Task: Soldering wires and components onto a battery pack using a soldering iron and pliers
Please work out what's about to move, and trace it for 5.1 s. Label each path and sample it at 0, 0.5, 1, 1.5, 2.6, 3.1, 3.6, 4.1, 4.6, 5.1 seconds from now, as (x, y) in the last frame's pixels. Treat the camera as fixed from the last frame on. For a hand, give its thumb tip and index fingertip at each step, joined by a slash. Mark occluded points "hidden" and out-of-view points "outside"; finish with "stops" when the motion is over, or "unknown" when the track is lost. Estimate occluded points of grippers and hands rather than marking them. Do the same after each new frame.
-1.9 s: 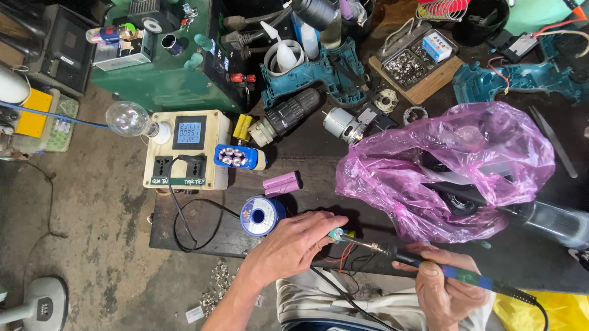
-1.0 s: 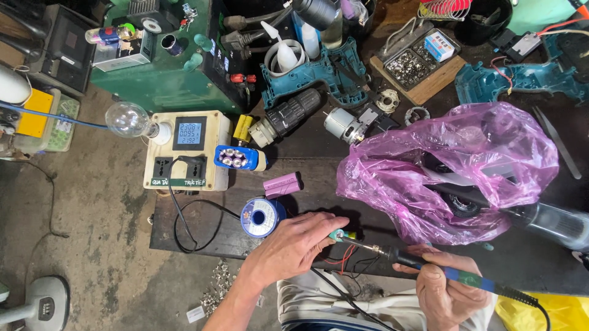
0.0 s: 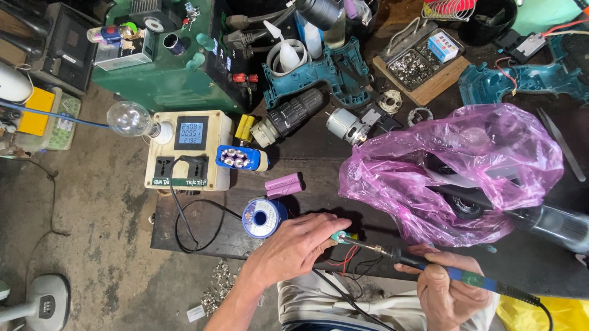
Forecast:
right hand: (433, 269)/(432, 257) (410, 266)/(431, 259) (412, 259)/(420, 251) (412, 260)/(422, 250) (412, 264)/(422, 257) stops

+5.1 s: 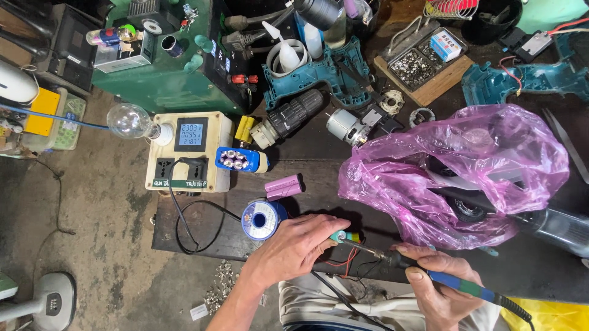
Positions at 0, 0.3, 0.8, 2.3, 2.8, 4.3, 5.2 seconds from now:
blue-handled soldering iron: (431, 274) (431, 274) (432, 274) (437, 279) (423, 290) (412, 289) (411, 290)
plain teal battery cell: (338, 236) (338, 236) (338, 238) (340, 234) (340, 225) stops
left hand: (335, 241)/(348, 222) (335, 242)/(348, 223) (335, 242)/(348, 225) (338, 239)/(346, 222) (341, 230)/(344, 214) stops
right hand: (412, 268)/(424, 262) (410, 267)/(423, 262) (408, 266)/(426, 261) (423, 265)/(430, 282) (410, 284)/(420, 268) (393, 280)/(405, 274) (391, 282)/(407, 276)

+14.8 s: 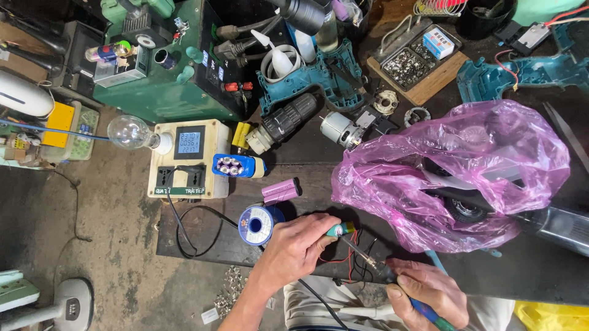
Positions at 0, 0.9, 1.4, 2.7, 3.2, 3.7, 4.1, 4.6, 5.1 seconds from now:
blue-handled soldering iron: (403, 291) (403, 291) (404, 291) (427, 293) (436, 293) (448, 294) (455, 298) (452, 301) (423, 305)
plain teal battery cell: (334, 231) (334, 231) (334, 231) (333, 233) (324, 219) (337, 204) (331, 208) stops
teal battery with yellow tape and wires: (347, 227) (347, 227) (347, 227) (347, 227) (347, 227) (347, 227) (347, 227) (347, 227) (331, 232)
left hand: (334, 236)/(337, 221) (334, 236)/(337, 220) (334, 236)/(337, 220) (338, 241)/(341, 222) (330, 230)/(336, 212) (336, 218)/(340, 200) (332, 223)/(340, 200) (353, 286)/(337, 276) (355, 287)/(353, 280)
right hand: (389, 286)/(400, 278) (389, 285)/(401, 279) (388, 285)/(401, 278) (421, 289)/(426, 288) (433, 289)/(433, 274) (440, 288)/(445, 278) (449, 296)/(451, 279) (451, 288)/(448, 287) (396, 298)/(405, 290)

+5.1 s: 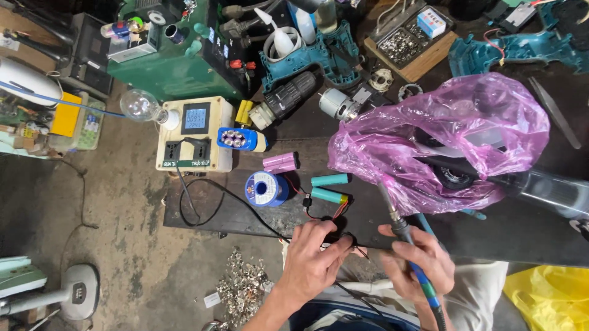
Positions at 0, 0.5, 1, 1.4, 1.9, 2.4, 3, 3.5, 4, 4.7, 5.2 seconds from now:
blue-handled soldering iron: (411, 257) (406, 258) (417, 257) (419, 255) (406, 256) (359, 245) (382, 264) (406, 274) (414, 287) (427, 296) (418, 294)
blue solder wire spool: (266, 188) (266, 188) (266, 188) (265, 190) (249, 198) (287, 294) (325, 285) (325, 283) (324, 271) (316, 274) (313, 274)
left hand: (351, 246)/(348, 239) (334, 232)/(336, 222) (325, 277)/(310, 227) (280, 204)/(239, 179) (267, 198)/(248, 186) (310, 302)/(304, 278) (342, 264)/(342, 255) (348, 265)/(339, 267) (344, 258)/(342, 255) (337, 259)/(331, 263) (333, 257)/(327, 263)
right hand: (387, 253)/(396, 245) (378, 257)/(387, 247) (393, 255)/(401, 249) (396, 257)/(404, 244) (378, 243)/(387, 244) (355, 241)/(344, 231) (366, 250)/(364, 252) (385, 265)/(390, 263) (390, 283)/(397, 281) (416, 298)/(419, 287) (400, 290)/(412, 285)

